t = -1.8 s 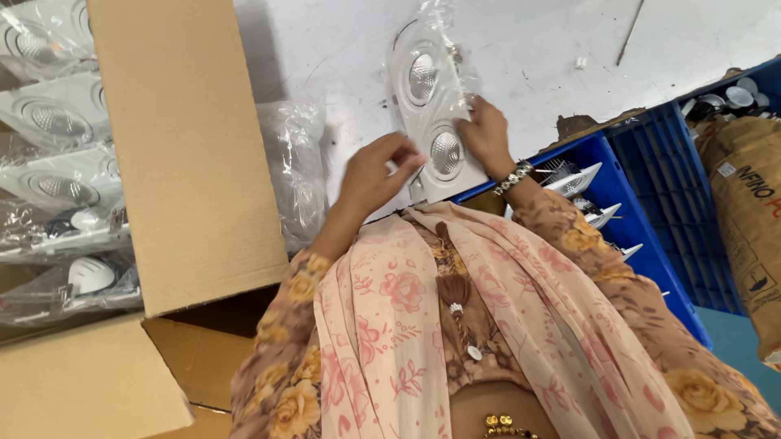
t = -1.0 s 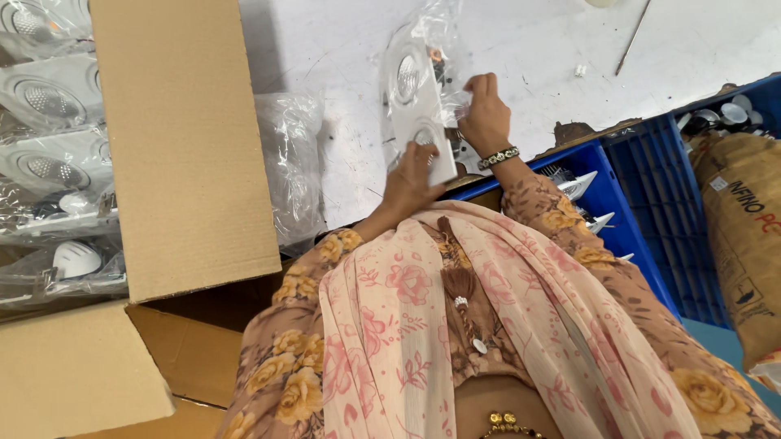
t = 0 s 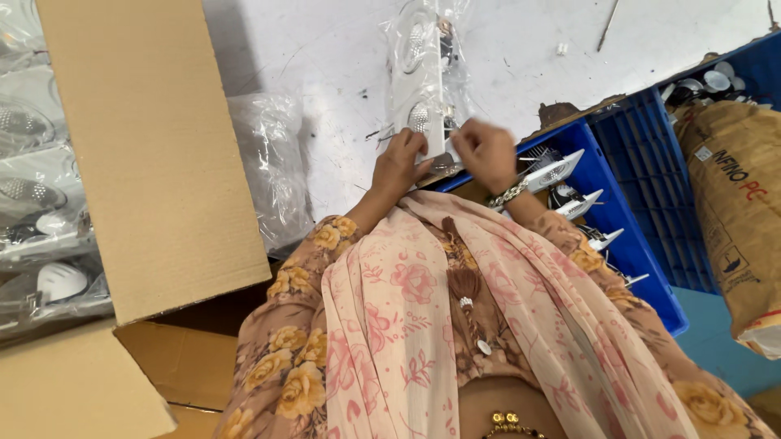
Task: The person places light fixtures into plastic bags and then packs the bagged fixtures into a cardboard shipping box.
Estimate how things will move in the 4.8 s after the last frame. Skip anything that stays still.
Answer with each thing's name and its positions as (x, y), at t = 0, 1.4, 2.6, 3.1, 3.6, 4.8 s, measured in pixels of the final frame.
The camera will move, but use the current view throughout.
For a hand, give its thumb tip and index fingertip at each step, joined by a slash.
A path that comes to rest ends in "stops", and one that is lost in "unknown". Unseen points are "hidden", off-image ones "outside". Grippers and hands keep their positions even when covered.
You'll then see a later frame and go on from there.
white twin-spot light fixture: (421, 83) (424, 113) outside outside outside outside
clear plastic bag: (425, 80) (431, 92) outside outside outside outside
left hand: (431, 163)/(423, 148) (161, 358)/(151, 351) (138, 355)/(71, 348) (152, 371)/(104, 371) (154, 364)/(105, 365) (147, 369)/(97, 370)
right hand: (453, 133)/(461, 137) (433, 117)/(450, 115) outside outside outside (16, 78)/(10, 63)

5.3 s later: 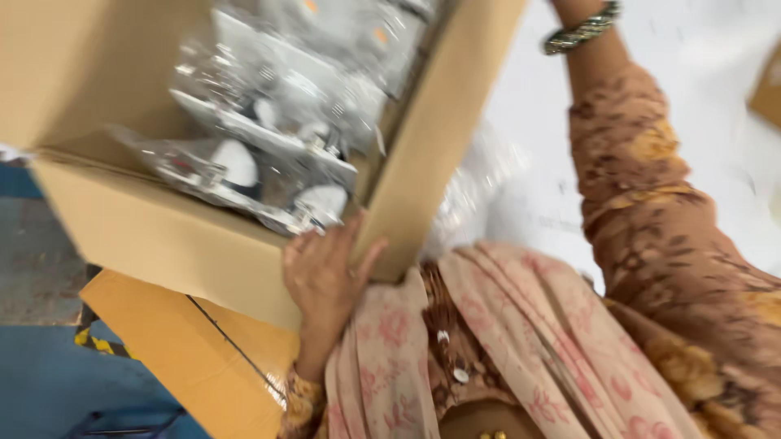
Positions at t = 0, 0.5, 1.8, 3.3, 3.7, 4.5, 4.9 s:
clear plastic bag: hidden hidden hidden (424, 177) (420, 227) (478, 274) (539, 279)
left hand: (380, 240)/(356, 214) (401, 229)/(377, 202) (395, 205)/(387, 194) (391, 195)/(383, 185) (390, 201)/(382, 192) (456, 224)/(459, 221) (516, 183)/(514, 183)

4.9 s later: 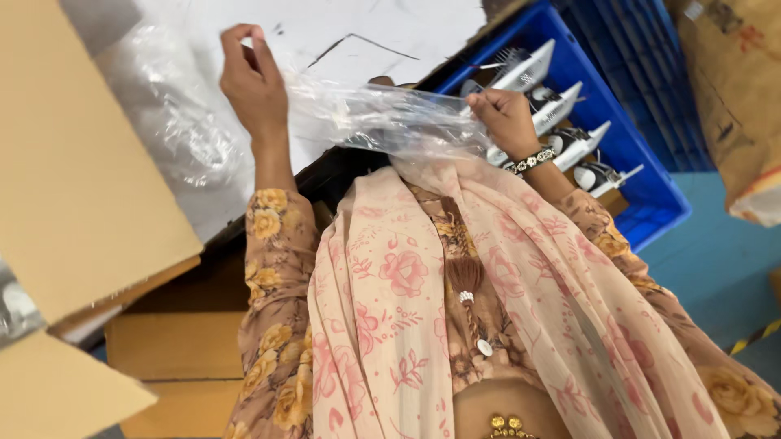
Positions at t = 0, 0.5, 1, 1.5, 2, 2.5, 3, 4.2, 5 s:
clear plastic bag: (381, 118) (431, 78) (445, 72) (436, 54) (405, 11) outside outside (338, 35) outside
white twin-spot light fixture: (610, 180) (610, 180) (610, 180) (610, 180) (610, 180) (610, 180) (610, 180) (610, 180) (695, 156)
left hand: (258, 35)/(261, 35) (416, 118)/(382, 55) (395, 100)/(388, 81) (414, 82)/(414, 73) (449, 113)/(448, 118) (442, 111)/(458, 102) (469, 136)/(488, 125) (388, 120)/(376, 121) (389, 103)/(376, 103)
right hand: (471, 98)/(478, 119) (485, 97)/(476, 112) (523, 92)/(523, 95) (435, 106)/(427, 103) (389, 24)/outside outside (417, 19)/outside (544, 205)/(537, 206) (599, 215)/(598, 219)

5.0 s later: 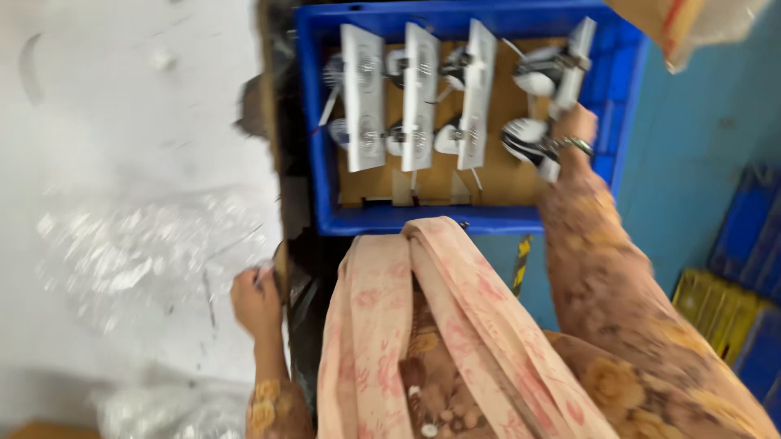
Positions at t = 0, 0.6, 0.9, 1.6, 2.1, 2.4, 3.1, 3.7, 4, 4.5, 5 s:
clear plastic bag: (153, 259) (46, 320) (46, 359) (10, 364) (49, 358) (40, 330) (23, 335) (25, 313) outside outside (13, 354)
white twin-spot light fixture: (561, 100) (280, 142) (151, 142) (161, 120) (173, 194) (182, 255) (188, 290) (192, 302) (192, 279) (184, 263) (180, 282)
left hand: (267, 268)/(261, 273) (133, 334)/(137, 335) (83, 358)/(72, 352) (84, 328)/(75, 324) (82, 335)/(87, 340) (80, 323)/(82, 327) (26, 294)/(38, 291) (104, 310)/(106, 301) (43, 350)/(40, 348) (68, 340)/(55, 350) (51, 324)/(45, 317)
right hand: (564, 106)/(567, 108) (307, 151)/(322, 137) (136, 129)/(148, 112) (189, 89)/(217, 89) (202, 191)/(211, 162) (207, 242)/(162, 215) (250, 278)/(212, 271) (253, 284)/(216, 288) (238, 266)/(209, 253) (238, 251)/(213, 235) (226, 275)/(207, 260)

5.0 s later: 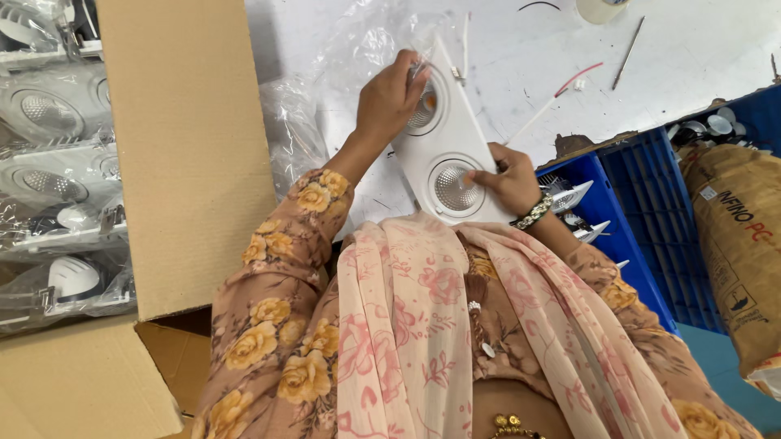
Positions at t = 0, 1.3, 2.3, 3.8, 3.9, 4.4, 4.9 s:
clear plastic bag: (378, 49) (353, 60) (459, 46) (453, 79) (450, 80) (445, 98) (429, 94)
white twin-spot light fixture: (442, 144) (392, 148) (434, 99) (450, 100) (446, 100) (446, 102) (424, 110)
left hand: (424, 70)/(416, 64) (450, 100)/(450, 92) (397, 131)/(376, 91) (387, 162)/(379, 147) (391, 157)/(380, 146) (411, 188)/(412, 187) (397, 186)/(379, 180)
right hand: (471, 174)/(471, 156) (433, 184)/(425, 159) (464, 139)/(469, 124) (482, 115)/(483, 109) (483, 113)/(481, 107) (477, 106)/(472, 101) (443, 126)/(449, 119)

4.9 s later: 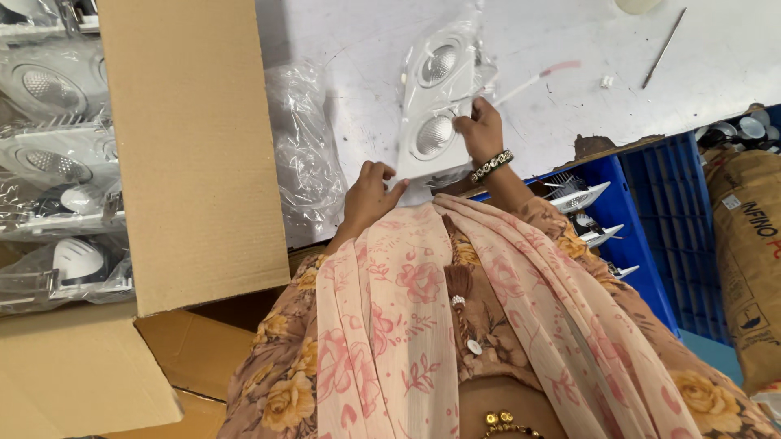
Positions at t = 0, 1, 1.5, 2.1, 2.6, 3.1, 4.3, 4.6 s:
clear plastic bag: (442, 88) (441, 91) (447, 92) (439, 98) (419, 88) (424, 94) (427, 97) (432, 98)
left hand: (406, 180)/(389, 174) (422, 175)/(414, 172) (419, 182)/(413, 189) (436, 198)/(425, 201) (446, 149)/(450, 107) (460, 118)/(460, 104) (486, 126)/(481, 122) (501, 156)/(495, 149)
right hand: (456, 121)/(462, 114) (470, 117)/(481, 110) (478, 111)/(490, 104) (478, 114)/(477, 105) (498, 129)/(500, 124) (477, 131)/(474, 124) (474, 134)/(475, 124) (498, 123)/(501, 128)

